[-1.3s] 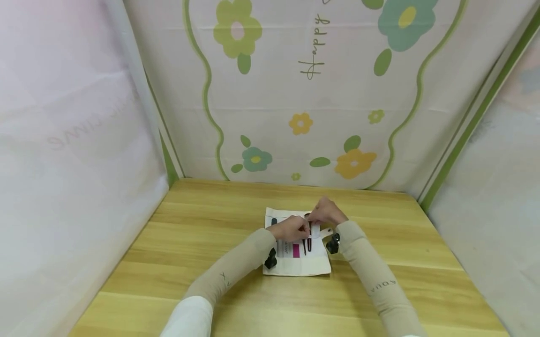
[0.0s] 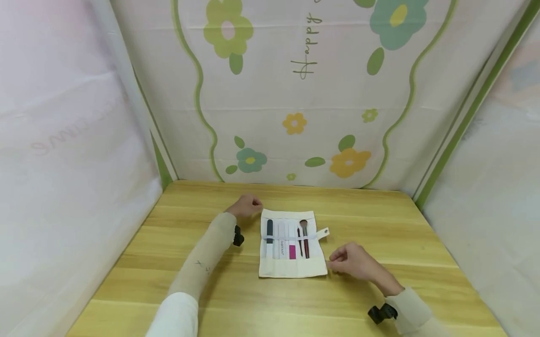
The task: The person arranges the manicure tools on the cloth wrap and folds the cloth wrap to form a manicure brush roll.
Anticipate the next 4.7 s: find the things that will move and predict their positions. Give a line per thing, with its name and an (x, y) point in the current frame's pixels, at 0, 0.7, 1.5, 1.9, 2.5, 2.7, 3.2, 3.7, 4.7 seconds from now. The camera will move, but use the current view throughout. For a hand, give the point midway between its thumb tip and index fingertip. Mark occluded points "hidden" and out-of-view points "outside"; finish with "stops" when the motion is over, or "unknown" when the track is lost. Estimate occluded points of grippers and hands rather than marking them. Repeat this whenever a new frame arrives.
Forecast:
white cloth wrap: (291, 243) (291, 243) (297, 239) (299, 239) (299, 243) (299, 242) (298, 242) (299, 242) (299, 236)
red-handled fluffy brush: (305, 239) (304, 237) (312, 219) (306, 218) (298, 225) stops
left hand: (258, 211) (260, 215) (252, 228) (251, 244) (260, 273) (258, 271) (263, 267) (264, 270) (268, 240)
right hand: (329, 267) (324, 265) (341, 227) (337, 219) (329, 217) (330, 216) (337, 254) (337, 267) (337, 246)

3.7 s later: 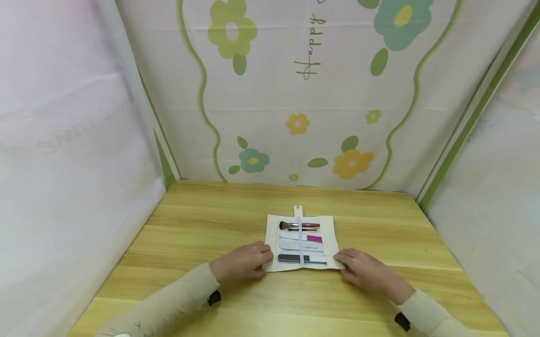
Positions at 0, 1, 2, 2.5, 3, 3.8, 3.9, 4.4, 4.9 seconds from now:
white cloth wrap: (301, 242) (302, 236) (302, 236) (301, 234) (301, 227) stops
left hand: (267, 270) (271, 240) (280, 248) (275, 245) (273, 227) (291, 224) stops
right hand: (340, 267) (339, 246) (331, 248) (329, 245) (328, 226) (333, 222) (330, 219) (297, 211) (299, 210)

